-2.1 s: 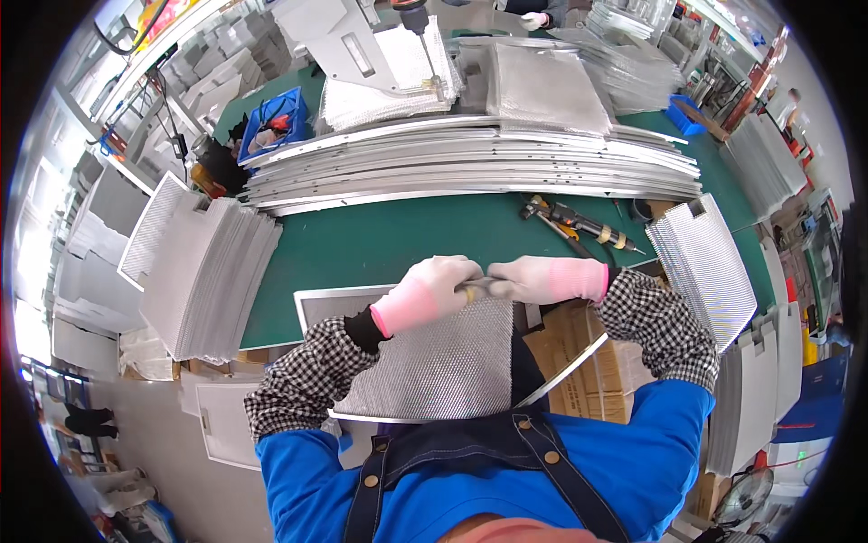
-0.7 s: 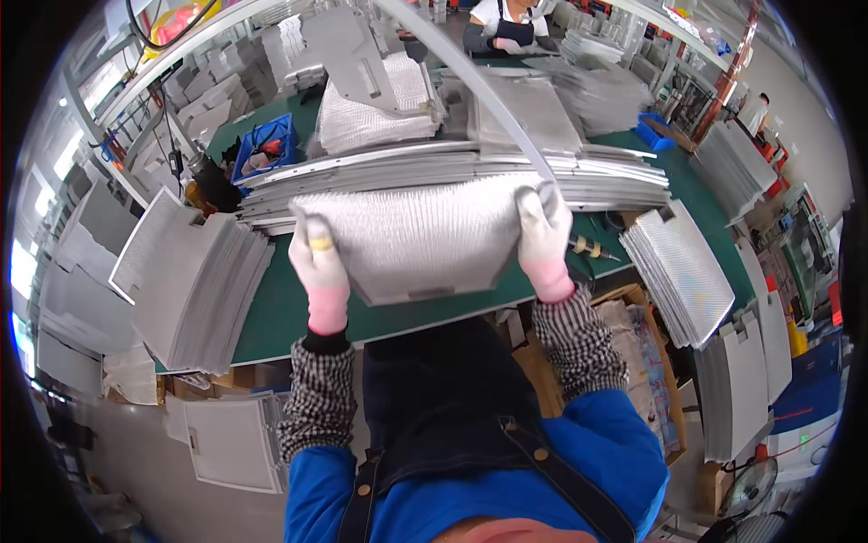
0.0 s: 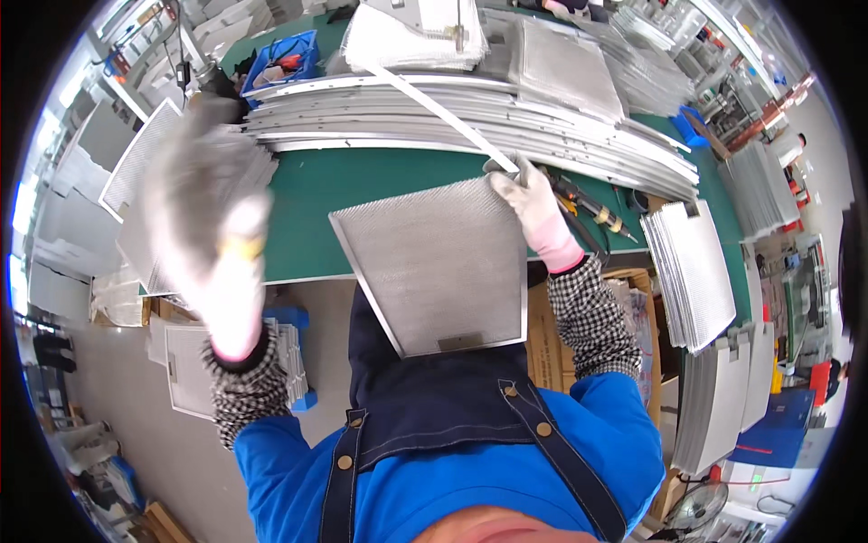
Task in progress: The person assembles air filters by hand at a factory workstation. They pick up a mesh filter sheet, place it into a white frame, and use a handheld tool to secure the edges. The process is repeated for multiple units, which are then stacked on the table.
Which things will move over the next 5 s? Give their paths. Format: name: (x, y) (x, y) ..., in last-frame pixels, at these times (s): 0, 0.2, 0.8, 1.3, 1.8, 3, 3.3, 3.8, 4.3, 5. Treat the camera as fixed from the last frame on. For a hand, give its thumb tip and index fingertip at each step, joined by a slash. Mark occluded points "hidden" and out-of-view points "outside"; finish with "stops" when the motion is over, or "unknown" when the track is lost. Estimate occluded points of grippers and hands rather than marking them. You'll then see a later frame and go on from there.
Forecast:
mesh filter with white frame: (441, 269) (431, 276) (440, 272) (440, 259) (441, 272) (468, 281) (477, 283) (462, 280) (456, 285) (315, 174)
small hammer with dark handle: (578, 228) (578, 228) (578, 228) (578, 228) (578, 228) (578, 228) (578, 228) (578, 228) (578, 228) (566, 214)
left hand: (262, 185)/(201, 122) (247, 212)/(149, 120) (291, 240)/(231, 151) (249, 175)/(202, 68) (463, 179)/(471, 150) (419, 224)/(413, 200) (430, 224)/(401, 182) (376, 222)/(373, 203) (361, 215)/(387, 218) (445, 145)/(435, 131)
right hand: (491, 175)/(489, 168) (475, 183)/(474, 175) (500, 188)/(499, 182) (500, 179)/(500, 173) (474, 182)/(475, 180) (447, 230)/(442, 218) (461, 240)/(432, 218) (432, 229)/(412, 207) (427, 252)/(434, 218) (532, 180)/(535, 183)

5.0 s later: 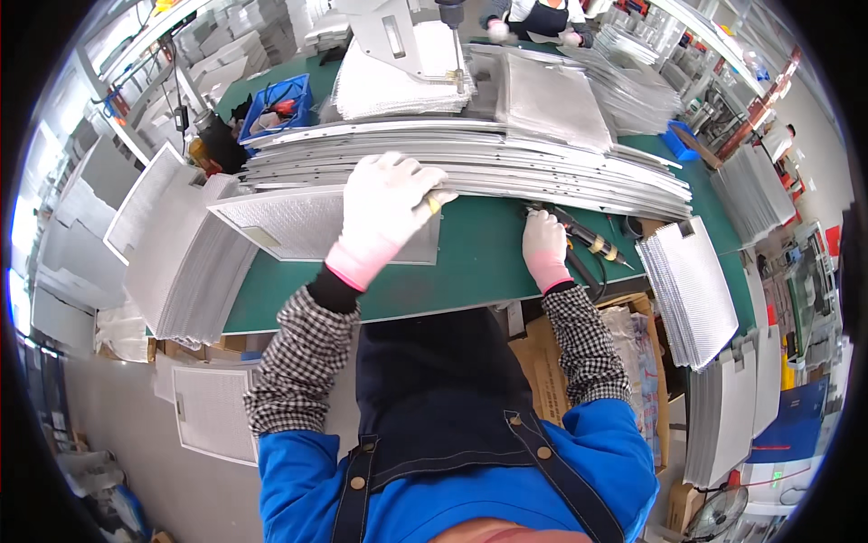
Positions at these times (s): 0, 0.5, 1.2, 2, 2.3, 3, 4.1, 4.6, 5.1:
mesh filter with white frame: (323, 224) (320, 226) (319, 225) (315, 229) (324, 230) (329, 213) (331, 213) (306, 234) (336, 264)
small hammer with dark handle: (567, 252) (524, 211) (461, 127) (533, 232) (539, 248) stops
orange power screwdriver with gray screw feeder: (407, 24) (407, 24) (407, 24) (407, 24) (407, 24) (409, 60) (487, 95) (492, 90) (446, 131)
left hand: (447, 196)/(437, 182) (447, 195)/(417, 175) (446, 187)/(420, 175) (442, 198)/(423, 195) (453, 215)/(437, 209) (465, 194)/(461, 166) (459, 216)/(451, 202) (433, 265)/(400, 212) (217, 278)/(236, 261)
right hand: (533, 220)/(536, 222) (512, 194)/(513, 205) (475, 143)/(458, 123) (521, 227)/(517, 207) (528, 81)/(529, 62) outside outside outside outside

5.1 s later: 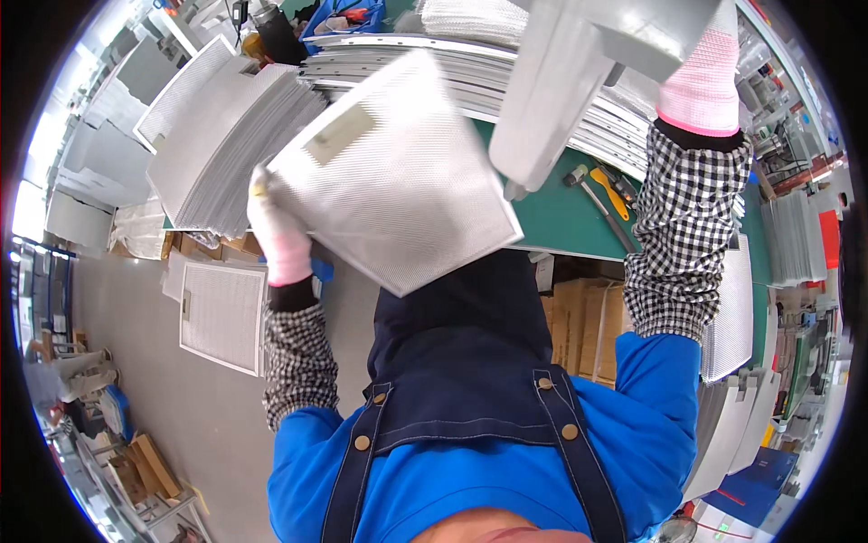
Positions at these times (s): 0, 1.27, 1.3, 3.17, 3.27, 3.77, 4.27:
mesh filter with white frame: (393, 174) (504, 240) (503, 240) (278, 206) (205, 262) (224, 330) (229, 307)
orange power screwdriver with gray screw feeder: (590, 54) (556, 44) (550, 44) (606, 20) (593, 16) outside (625, 12)
left hand: (256, 170)/(281, 155) (500, 204)/(481, 175) (502, 204)/(485, 175) (201, 244)/(213, 234) (158, 303)/(159, 292) (195, 356)/(201, 364) (153, 92)/(146, 79)

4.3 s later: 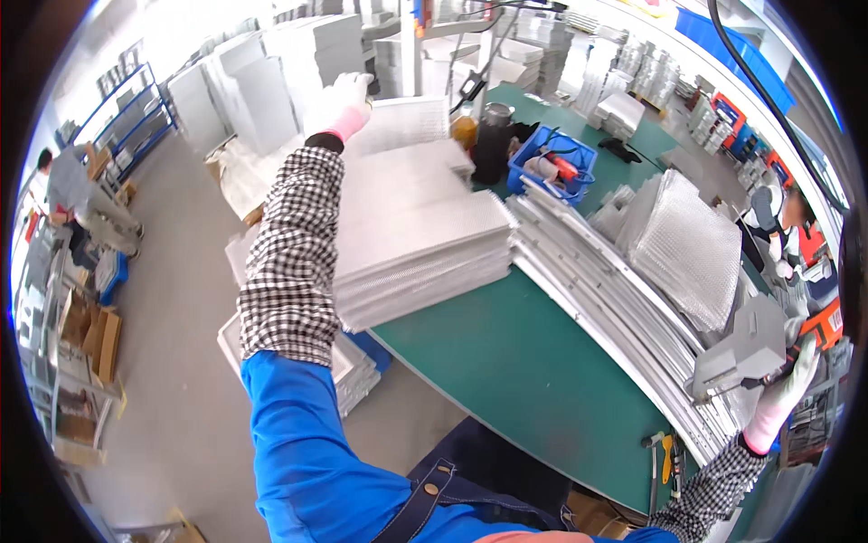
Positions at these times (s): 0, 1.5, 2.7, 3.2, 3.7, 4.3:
mesh filter with white frame: (400, 125) (585, 310) (636, 369) (642, 372) (603, 333) (633, 357)
orange power screwdriver with gray screw feeder: (766, 346) (766, 229) stops
left hand: (367, 100)/(368, 79) (679, 355)/(692, 333) (729, 412)/(736, 397) (730, 396)/(735, 383) (710, 371)/(715, 359) (714, 403)/(724, 389)
right hand: (813, 342)/(800, 335) (693, 420)/(702, 390) (707, 437)/(704, 421) (710, 427)/(710, 410) (673, 449)/(677, 439) (665, 479)/(678, 464)

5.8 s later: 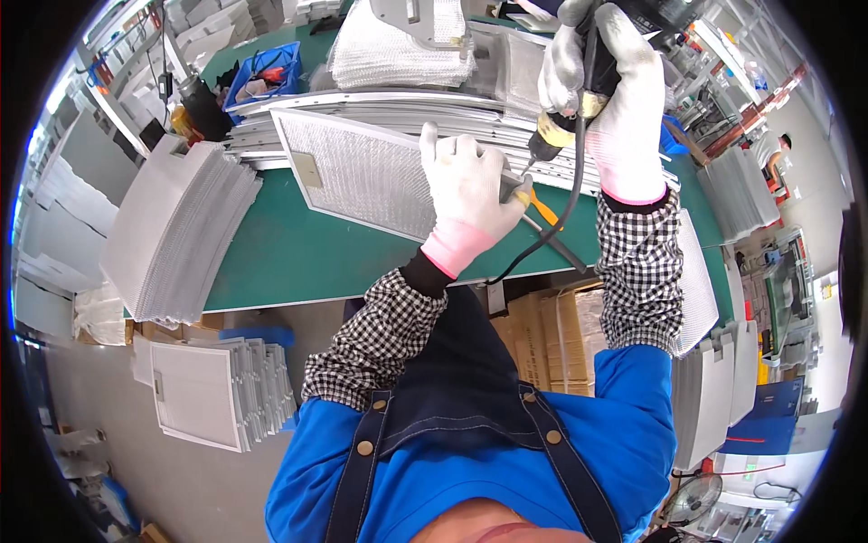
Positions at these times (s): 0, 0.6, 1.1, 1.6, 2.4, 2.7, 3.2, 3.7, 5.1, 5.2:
mesh filter with white frame: (380, 174) (378, 174) (373, 173) (372, 177) (349, 285) (339, 256) (421, 246) (487, 236) (477, 212) (472, 217)
black and yellow corded electric drill: (576, 95) (556, 92) (555, 94) (553, 98) (562, 216) (563, 205) stops
left hand: (521, 181)/(497, 167) (525, 185)/(521, 173) (526, 189)/(515, 175) (526, 191)/(511, 176) (298, 323)/(306, 303) (276, 314)/(281, 297) (360, 263)/(367, 253) (426, 226)/(428, 219) (447, 232)/(454, 212) (435, 234)/(445, 212)
right hand: (611, 12)/(570, 12) (550, 29)/(522, 36) (592, 37)/(515, 40) (569, 8)/(542, 29) (564, 225)/(565, 192) (569, 221)/(572, 186) (506, 140)/(497, 130) (567, 145)/(564, 140) (534, 109)/(527, 110) (540, 100)/(534, 104)

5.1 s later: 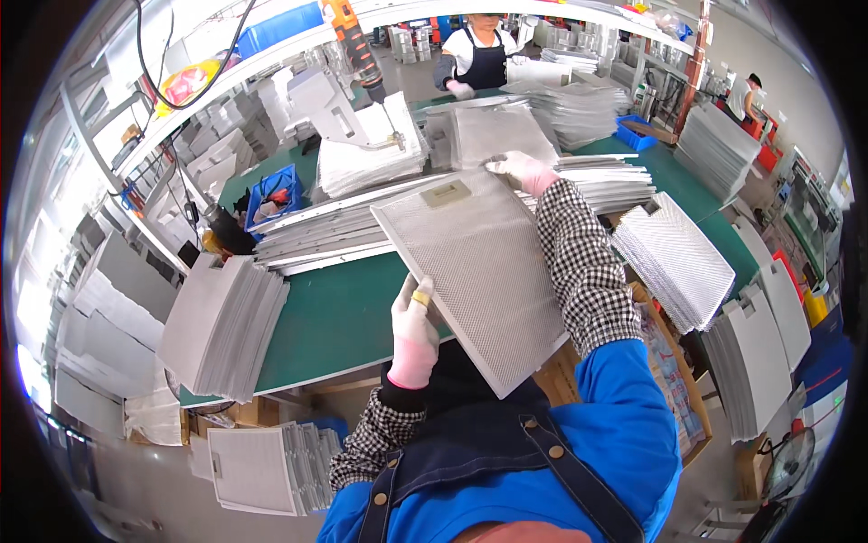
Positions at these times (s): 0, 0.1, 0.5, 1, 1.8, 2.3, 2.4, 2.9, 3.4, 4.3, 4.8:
mesh filter with white frame: (475, 271) (472, 277) (391, 315) (366, 293) (214, 440) (264, 457) (268, 441) (268, 441) (268, 441) (264, 431) (191, 408)
left hand: (423, 281)/(430, 267) (416, 285)/(424, 269) (317, 342)/(329, 335) (285, 321)/(295, 314) (198, 489)/(202, 487) (244, 500)/(249, 503) (252, 500)/(256, 504) (173, 314)/(159, 302) (274, 225)/(260, 227) (273, 464)/(279, 476) (211, 463)/(206, 462)
right hand: (484, 166)/(483, 170) (485, 157)/(485, 162) (516, 146)/(524, 153) (558, 144)/(574, 142) (590, 151)/(575, 139) (585, 153)/(569, 141) (585, 145)/(571, 130) (591, 153)/(593, 141) (584, 155)/(587, 145) (527, 142)/(535, 133) (475, 163)/(475, 154)

